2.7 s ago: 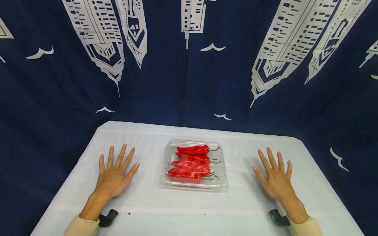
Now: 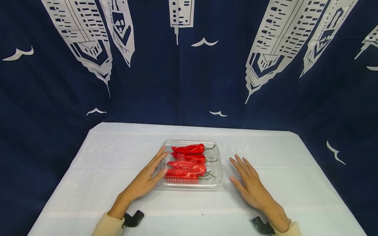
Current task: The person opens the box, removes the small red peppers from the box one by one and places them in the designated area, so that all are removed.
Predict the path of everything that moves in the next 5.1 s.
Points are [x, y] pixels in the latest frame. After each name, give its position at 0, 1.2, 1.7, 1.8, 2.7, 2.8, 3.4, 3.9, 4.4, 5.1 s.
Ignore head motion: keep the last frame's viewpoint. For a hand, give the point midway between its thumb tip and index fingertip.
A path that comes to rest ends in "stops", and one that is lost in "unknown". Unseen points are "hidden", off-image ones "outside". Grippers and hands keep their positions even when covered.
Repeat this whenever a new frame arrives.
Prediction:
right hand: [234, 168] [227, 172] [227, 173] [226, 174] [226, 174] [225, 174] [225, 175] [225, 176] [224, 178] [223, 181]

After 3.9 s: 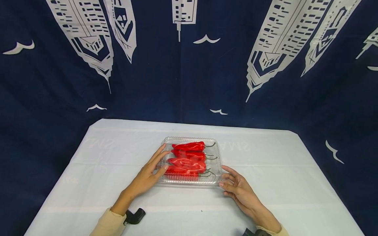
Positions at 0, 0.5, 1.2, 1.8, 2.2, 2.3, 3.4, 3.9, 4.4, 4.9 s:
right hand: [225, 174] [224, 176] [223, 179] [222, 179] [222, 179] [222, 179] [222, 182] stops

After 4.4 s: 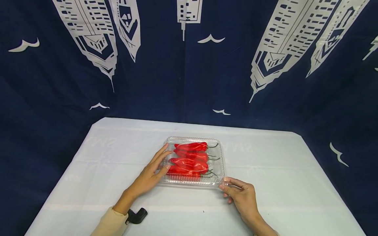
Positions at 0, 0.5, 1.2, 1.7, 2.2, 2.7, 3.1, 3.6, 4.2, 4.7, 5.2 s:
left hand: [176, 159] [176, 158] [175, 158] [175, 159] [172, 156] [167, 158] [165, 161] [165, 165] [164, 167] [164, 167] [167, 171]
right hand: [225, 182] [225, 183] [226, 182] [229, 174] [230, 172] [231, 162] [227, 162] [224, 165] stops

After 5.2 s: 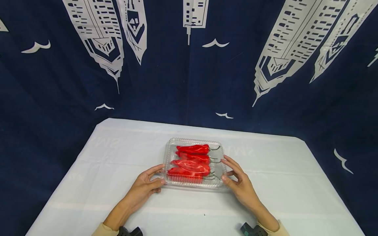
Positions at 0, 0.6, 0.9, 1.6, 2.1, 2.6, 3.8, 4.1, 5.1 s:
left hand: [169, 173] [171, 175] [172, 176] [172, 176] [172, 178] [173, 179] [173, 180] [172, 180] [172, 173]

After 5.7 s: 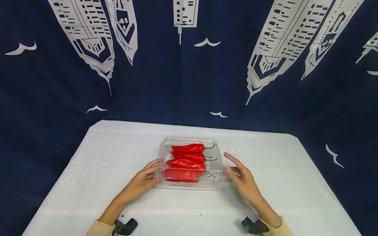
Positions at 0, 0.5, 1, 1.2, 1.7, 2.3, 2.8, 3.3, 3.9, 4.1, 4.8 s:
right hand: [230, 162] [242, 154] [235, 152] [231, 151] [216, 155] [202, 161] [191, 168] [188, 171] [187, 171] stops

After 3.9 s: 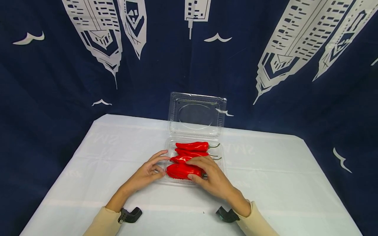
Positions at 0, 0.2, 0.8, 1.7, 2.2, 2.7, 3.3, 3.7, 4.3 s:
red pepper: [185, 172] [185, 172] [185, 172] [185, 173] [186, 173] [187, 173] [189, 174] [192, 172] [196, 167]

